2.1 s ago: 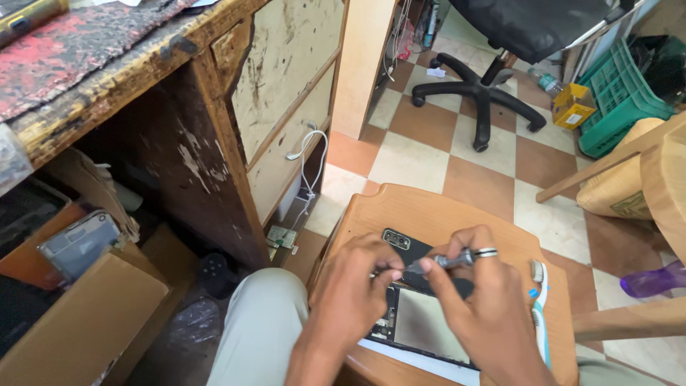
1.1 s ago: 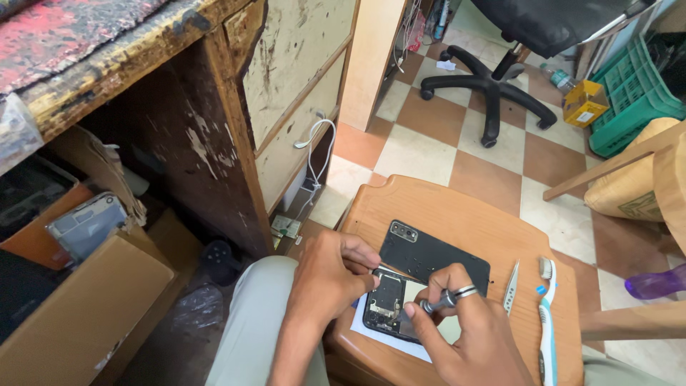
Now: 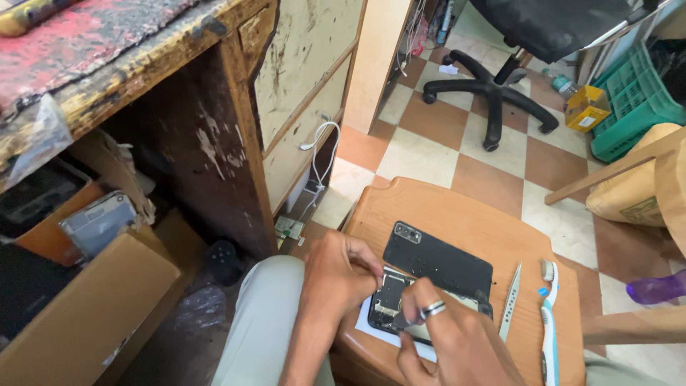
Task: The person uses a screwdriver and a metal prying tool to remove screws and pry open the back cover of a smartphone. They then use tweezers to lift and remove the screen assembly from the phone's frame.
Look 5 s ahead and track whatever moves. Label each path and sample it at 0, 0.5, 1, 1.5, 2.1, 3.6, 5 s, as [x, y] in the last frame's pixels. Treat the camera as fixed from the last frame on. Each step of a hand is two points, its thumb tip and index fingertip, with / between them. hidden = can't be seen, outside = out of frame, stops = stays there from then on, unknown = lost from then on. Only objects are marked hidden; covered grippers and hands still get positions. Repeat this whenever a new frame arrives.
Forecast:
gray precision screwdriver: [414, 317] [415, 315] [453, 281] [443, 302] [442, 305] [457, 282] [422, 311]
left hand: [374, 276]/[377, 273] [373, 276]/[375, 271] [390, 265]/[396, 248] [389, 275]/[393, 262] [384, 266]/[393, 258] [378, 262]/[389, 248] [375, 282]/[379, 265]
right hand: [407, 336]/[414, 310] [423, 337]/[419, 307] [445, 282]/[473, 285] [427, 303]/[443, 298] [422, 305]/[440, 301] [449, 279]/[475, 285] [396, 310]/[425, 311]

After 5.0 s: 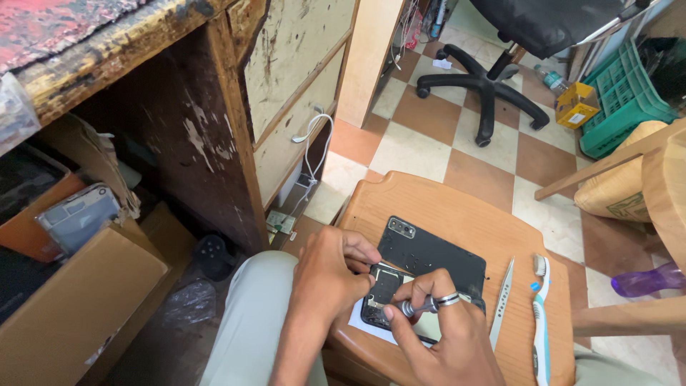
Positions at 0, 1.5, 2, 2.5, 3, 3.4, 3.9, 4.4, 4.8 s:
gray precision screwdriver: [416, 308] [400, 315] [464, 275] [495, 267] [580, 290] [531, 305] [499, 304] stops
metal tweezers: [502, 302] [502, 302] [502, 302] [502, 302] [502, 302] [502, 302] [521, 290] [499, 373] outside
opened smartphone body: [417, 305] [425, 306] [429, 311] stops
left hand: [369, 278]/[373, 261] [367, 281]/[372, 261] [394, 278]/[397, 252] [425, 261]/[425, 252] [416, 263]/[431, 244] [436, 341]/[430, 284] [421, 350]/[436, 285] [416, 341]/[434, 279] [435, 356]/[451, 292]
right hand: [390, 307]/[420, 307] [399, 340]/[398, 306] [456, 277]/[481, 280] [476, 272]/[501, 274] [548, 284]/[571, 298] [513, 314]/[527, 319] [498, 306]/[513, 311] outside/[524, 362] outside/[504, 360]

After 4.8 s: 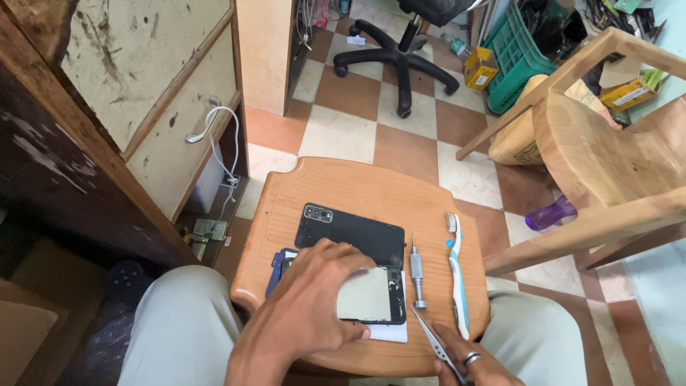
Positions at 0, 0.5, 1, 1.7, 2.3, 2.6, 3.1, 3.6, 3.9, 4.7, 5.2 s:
metal tweezers: [441, 350] [432, 335] [417, 342] [402, 346] [389, 348] [397, 349] [394, 352] [393, 347] [391, 342] [397, 358] [389, 344]
opened smartphone body: [346, 292] [325, 293] [325, 290] [322, 292] [320, 292] [322, 295] [319, 294] [321, 297] [321, 295] [323, 298] [325, 299]
left hand: [356, 337]/[367, 269] [324, 338]/[357, 257] [328, 323]/[348, 269] [343, 336]/[348, 280] [342, 338]/[347, 280] [339, 340]/[350, 283] [344, 319]/[312, 210] [343, 316]/[300, 211] [340, 317]/[300, 212] [337, 318]/[303, 210] [336, 322]/[305, 215]
right hand: [441, 354]/[437, 319] [437, 343]/[422, 314] [429, 353]/[417, 324] [426, 362]/[413, 339] [416, 367]/[397, 350] [424, 359]/[403, 334] [416, 385]/[407, 362] [408, 360]/[422, 376] [405, 349]/[416, 366] [405, 366]/[407, 337] [411, 363]/[396, 337]

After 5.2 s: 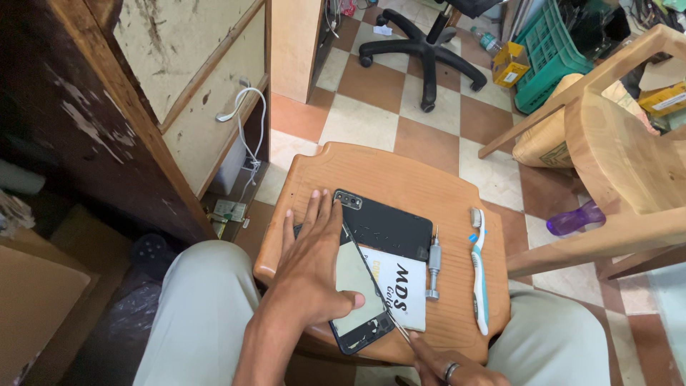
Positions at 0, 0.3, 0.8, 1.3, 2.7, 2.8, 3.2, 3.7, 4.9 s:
metal tweezers: [403, 333] [400, 328] [370, 343] [364, 345] [372, 352] [367, 353] [381, 352] [397, 340] [399, 329]
opened smartphone body: [346, 283] [342, 279] [339, 275] [338, 275] stops
left hand: [356, 306]/[330, 200] [354, 302]/[331, 194] [341, 292]/[324, 207] [334, 291]/[328, 235] [332, 289]/[330, 236] [332, 288]/[329, 239] [332, 281]/[338, 221] [363, 307]/[362, 302] [354, 310]/[339, 298]
right hand: [422, 355]/[409, 328] [427, 354]/[412, 329] [393, 360]/[387, 340] [381, 359]/[381, 338] [370, 375]/[380, 351] [366, 369]/[375, 352] [387, 373]/[378, 354] [407, 358]/[399, 327] [404, 363]/[407, 340]

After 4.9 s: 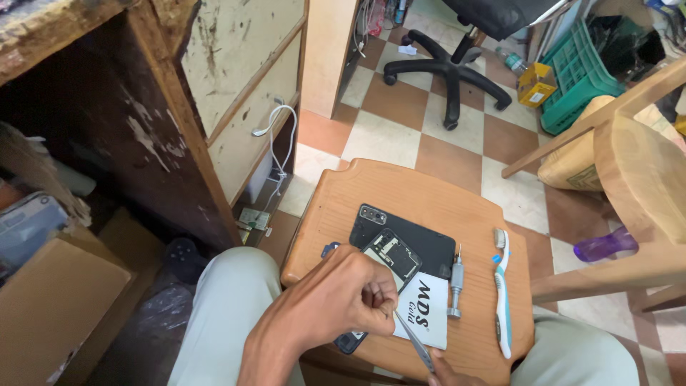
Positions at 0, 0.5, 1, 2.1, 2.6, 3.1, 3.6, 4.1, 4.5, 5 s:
metal tweezers: [418, 345] [398, 362] [395, 355] [393, 358] [392, 348] [394, 353] [390, 355] [396, 363] [396, 364] [390, 355]
opened smartphone body: [376, 272] [376, 272] [358, 295] stops
left hand: [381, 320]/[366, 308] [328, 270]/[311, 278] [347, 305]/[329, 269] [345, 306]/[329, 276] [344, 303]/[325, 279] [345, 304]/[326, 277] [345, 302]/[329, 271] stops
right hand: [422, 381]/[426, 356] [417, 383]/[420, 362] [415, 381]/[417, 365] outside/[416, 367] [420, 382]/[416, 364] [409, 376]/[412, 358] [403, 376]/[409, 359] [399, 371]/[408, 356] [398, 373]/[407, 353] [398, 371]/[407, 360]

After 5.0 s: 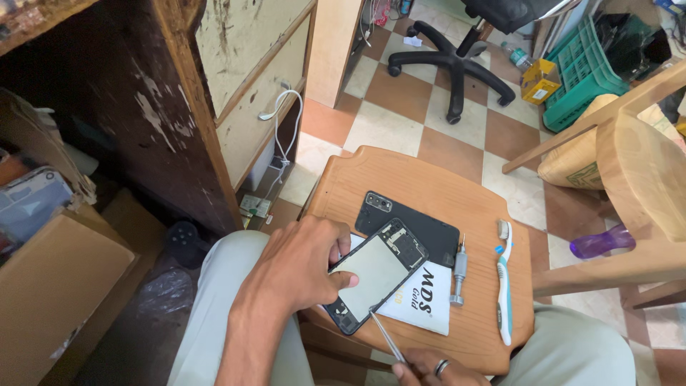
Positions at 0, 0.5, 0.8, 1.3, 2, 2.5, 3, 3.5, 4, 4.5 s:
right hand: [398, 360]/[407, 349] [406, 358]/[412, 349] [398, 360]/[411, 341] [401, 355]/[407, 347] [396, 354]/[404, 346] [395, 354]/[402, 344] [389, 361]/[400, 351] [382, 368]/[396, 345] [390, 362]/[395, 343] [389, 356]/[397, 340]

